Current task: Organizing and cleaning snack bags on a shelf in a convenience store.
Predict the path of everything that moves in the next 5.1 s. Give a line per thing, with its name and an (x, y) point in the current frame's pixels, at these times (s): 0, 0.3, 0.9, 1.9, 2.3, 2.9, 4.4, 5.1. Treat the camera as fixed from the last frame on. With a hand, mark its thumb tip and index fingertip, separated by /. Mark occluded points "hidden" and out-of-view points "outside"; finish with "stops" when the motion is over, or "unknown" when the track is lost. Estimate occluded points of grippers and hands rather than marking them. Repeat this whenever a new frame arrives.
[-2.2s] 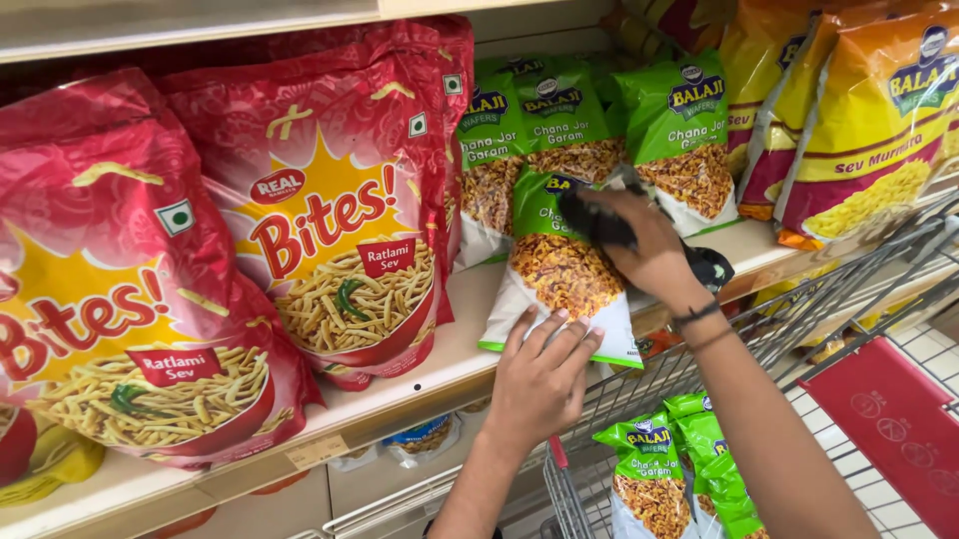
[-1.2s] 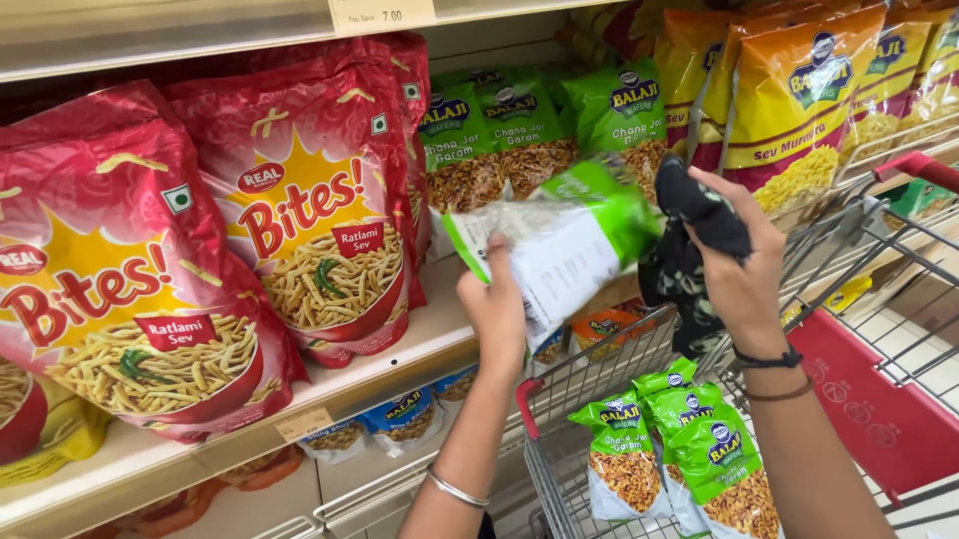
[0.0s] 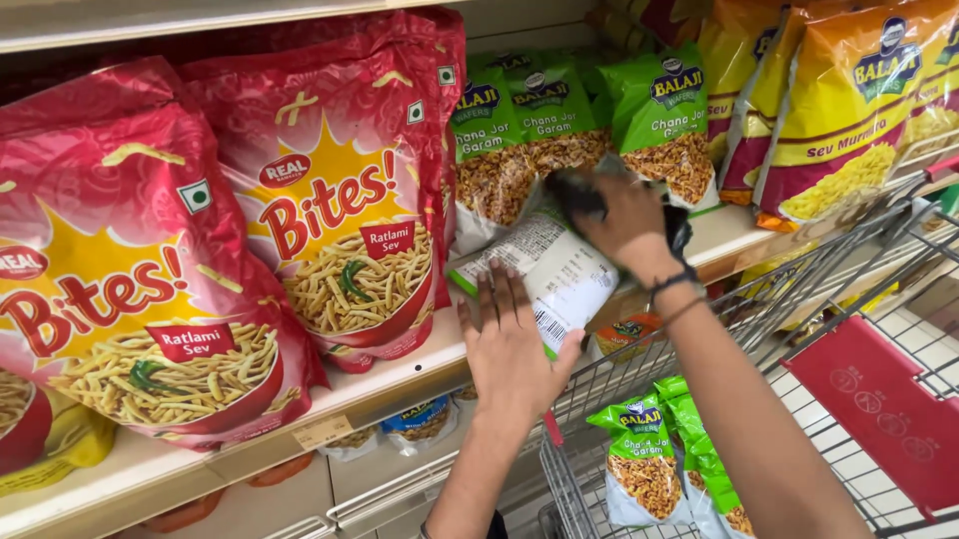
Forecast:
black patterned cloth: (607, 202) (596, 255) (571, 287) (638, 203) (635, 340) (598, 377) (551, 437) (551, 437)
green Balaji Chana Jor Garam bag: (547, 269) (540, 260) (552, 235) (547, 257) (553, 241) (542, 226) (569, 231) (601, 229)
left hand: (577, 331)/(505, 270) (577, 335)/(503, 267) (576, 338)/(509, 271) (575, 336)/(510, 268) (572, 314)/(515, 261) (528, 384)/(529, 349) (515, 249)/(512, 240) (587, 261)/(542, 200)
right hand: (573, 218)/(567, 181) (573, 280)/(575, 260) (555, 308)/(536, 275) (600, 202)/(611, 162) (640, 300)/(630, 278) (615, 384)/(613, 324) (633, 254)/(584, 251) (639, 222)/(632, 204)

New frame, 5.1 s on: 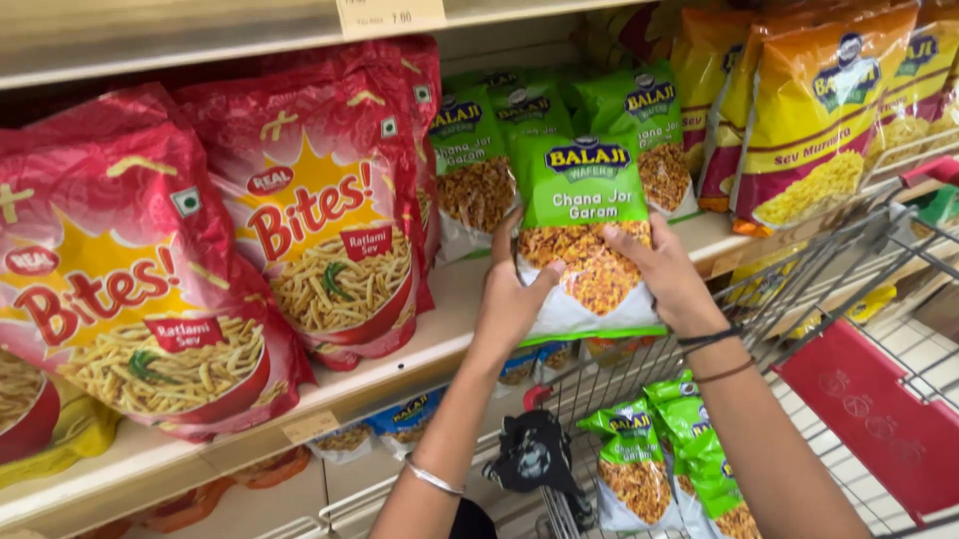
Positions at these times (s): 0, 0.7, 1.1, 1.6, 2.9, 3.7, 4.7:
green Balaji Chana Jor Garam bag: (584, 240) (558, 166) (554, 170) (551, 160) (536, 162) stops
green Balaji Chana Jor Garam bag: (722, 487) (722, 487) (722, 487) (722, 487) (699, 450) (698, 418) (572, 271)
left hand: (562, 268)/(522, 211) (566, 208)/(524, 154) (551, 180)/(527, 127) (574, 252)/(586, 197) (677, 455)/(659, 443) (677, 407)/(636, 394) (573, 335)/(543, 278)
right hand: (612, 231)/(608, 216) (591, 163)/(593, 123) (574, 176)/(584, 134) (592, 222)/(615, 165) (701, 409)/(722, 400) (710, 402)/(699, 379) (608, 260)/(582, 257)

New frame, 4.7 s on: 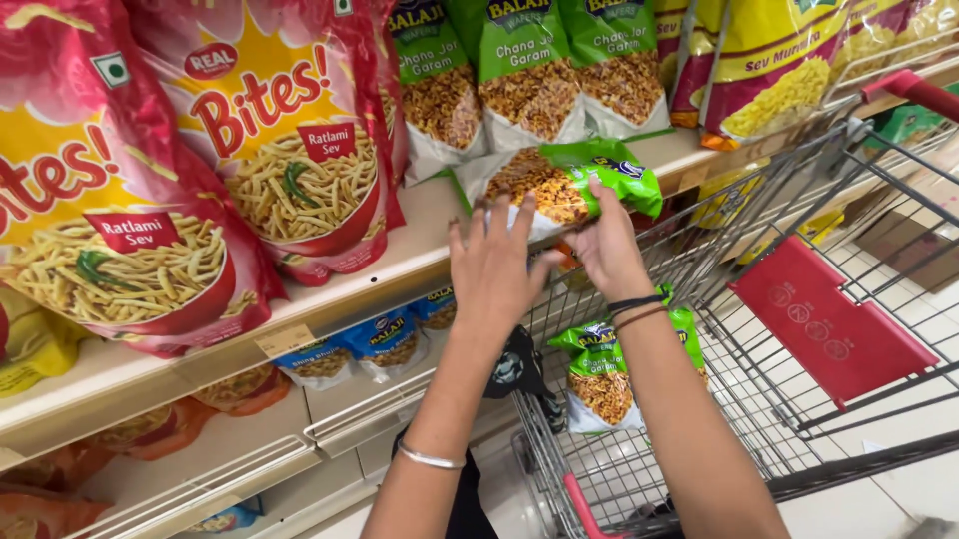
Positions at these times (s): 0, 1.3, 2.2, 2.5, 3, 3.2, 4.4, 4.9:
black patterned cloth: (514, 368) (594, 244) (519, 198) (603, 195) (563, 218) (564, 190) (560, 155) (490, 189)
green Balaji Chana Jor Garam bag: (557, 186) (511, 169) (565, 179) (524, 184) (526, 179) (524, 181) (497, 185) (536, 167)
left hand: (558, 256)/(526, 195) (537, 206)/(556, 199) (512, 234)/(469, 191) (512, 231)/(476, 186) (511, 234)/(477, 183) (513, 230)/(479, 184) (431, 137)/(420, 140) (505, 237)/(461, 181)
right hand: (595, 177)/(567, 177) (621, 254)/(640, 188) (495, 184)/(484, 147) (586, 171)/(593, 137) (565, 183)/(573, 151) (567, 175)/(575, 153) (563, 146)/(580, 91) (484, 204)/(470, 151)

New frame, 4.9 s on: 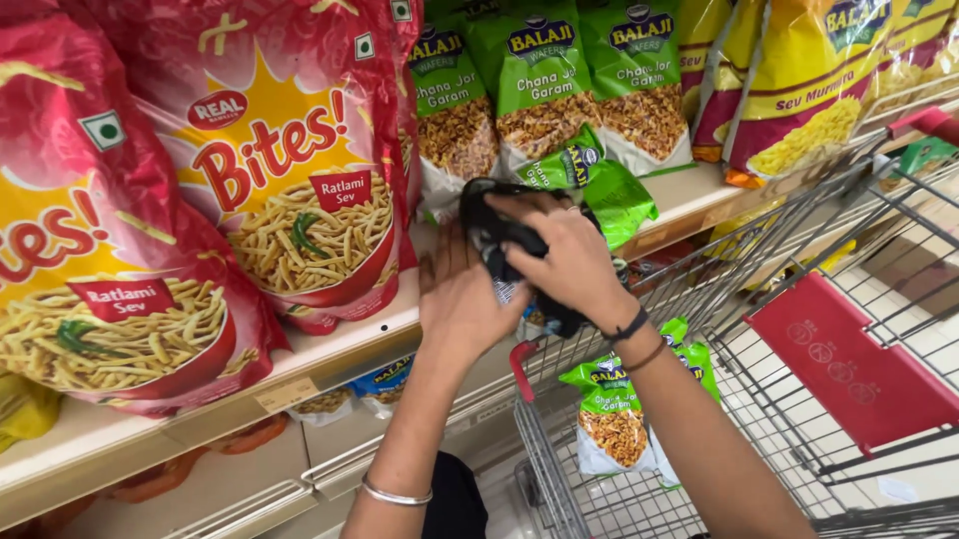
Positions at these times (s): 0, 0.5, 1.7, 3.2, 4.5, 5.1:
black patterned cloth: (517, 240) (526, 240) (614, 264) (559, 399) (535, 426) (535, 426)
green Balaji Chana Jor Garam bag: (562, 210) (551, 211) (537, 207) (537, 207) (519, 118) (489, 147)
left hand: (528, 284)/(480, 222) (539, 287)/(468, 224) (605, 300)/(538, 237) (549, 376)/(547, 358) (524, 204)/(448, 144) (522, 201)/(484, 138)
right hand: (507, 251)/(494, 196) (525, 228)/(518, 184) (656, 244)/(637, 230) (581, 314)/(566, 298) (551, 147)/(559, 129) (533, 128)/(549, 104)

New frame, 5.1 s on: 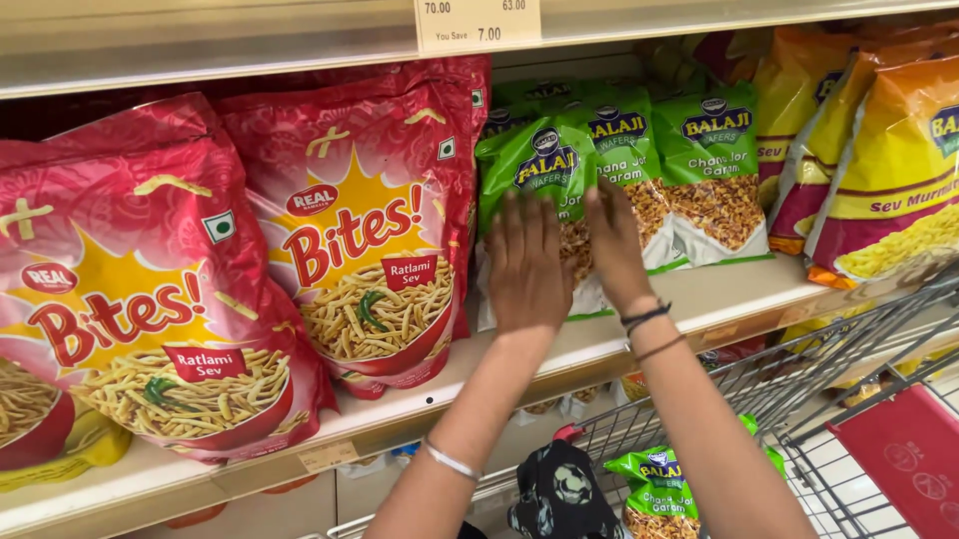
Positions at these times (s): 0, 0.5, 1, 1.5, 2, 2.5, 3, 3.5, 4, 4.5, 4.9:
green Balaji Chana Jor Garam bag: (629, 172) (629, 172) (629, 172) (610, 181) (602, 180) (600, 161) stops
green Balaji Chana Jor Garam bag: (539, 210) (534, 192) (521, 204) (513, 186) (512, 192) (510, 184) stops
green Balaji Chana Jor Garam bag: (757, 464) (757, 464) (757, 464) (757, 464) (757, 464) (757, 464) (714, 451) (719, 440) (795, 416) (611, 302) (581, 282)
left hand: (567, 262)/(536, 202) (562, 226)/(490, 162) (548, 277)/(516, 221) (548, 269)/(531, 221) (540, 276)/(558, 222) (657, 305)/(650, 297) (698, 457)/(687, 431) (702, 447)/(683, 437) (745, 389)/(721, 378) (600, 303)/(581, 244) (562, 327)/(574, 270)
right hand: (583, 197)/(601, 173) (564, 148)/(587, 113) (556, 306)/(559, 234) (549, 279)/(566, 201) (564, 283)/(576, 214) (724, 309)/(707, 301) (705, 457)/(714, 432) (718, 440)/(712, 418) (777, 366)/(761, 331) (651, 253)/(648, 247) (623, 266)/(671, 258)

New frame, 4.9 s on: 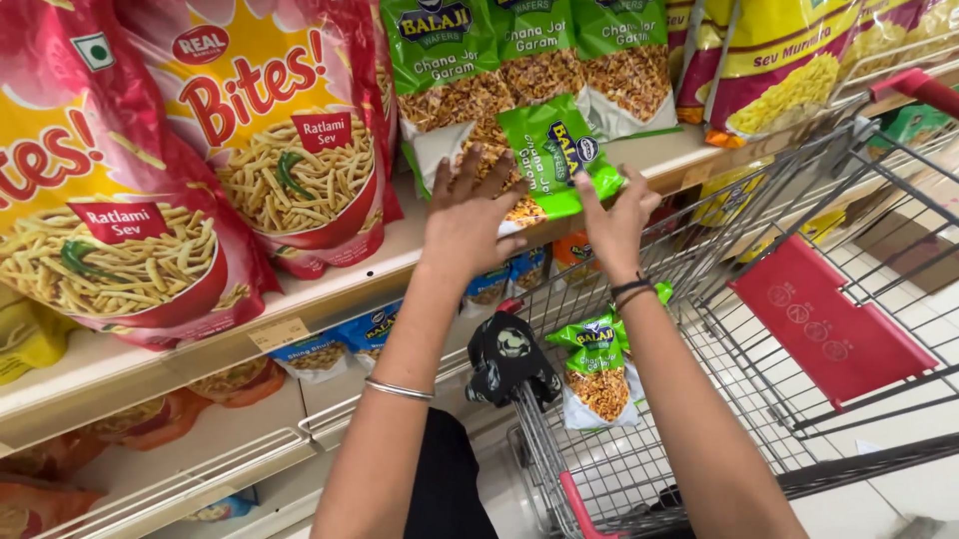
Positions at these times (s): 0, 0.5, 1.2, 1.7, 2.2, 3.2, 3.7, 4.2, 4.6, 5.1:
black patterned cloth: (509, 359) (514, 330) (629, 275) (583, 158) (573, 154) (704, 204) (577, 146) (609, 165) (600, 180) (567, 191)
green Balaji Chana Jor Garam bag: (536, 168) (523, 188) (523, 188) (492, 189) (488, 197) (557, 222) (503, 207) stops
left hand: (523, 244)/(530, 182) (522, 332)/(485, 313) (525, 264)/(513, 238) (493, 268)/(455, 215) (493, 273)/(458, 219) (514, 267)/(513, 246) (449, 159)/(414, 160) (513, 265)/(457, 202) stops
right hand: (582, 178)/(630, 165) (528, 346)/(518, 320) (641, 280)/(677, 199) (549, 190)/(547, 119) (557, 172)/(546, 113) (707, 198)/(749, 157) (590, 178)/(592, 109) (593, 181)/(590, 122) (579, 193)/(578, 141) (560, 219)/(562, 186)

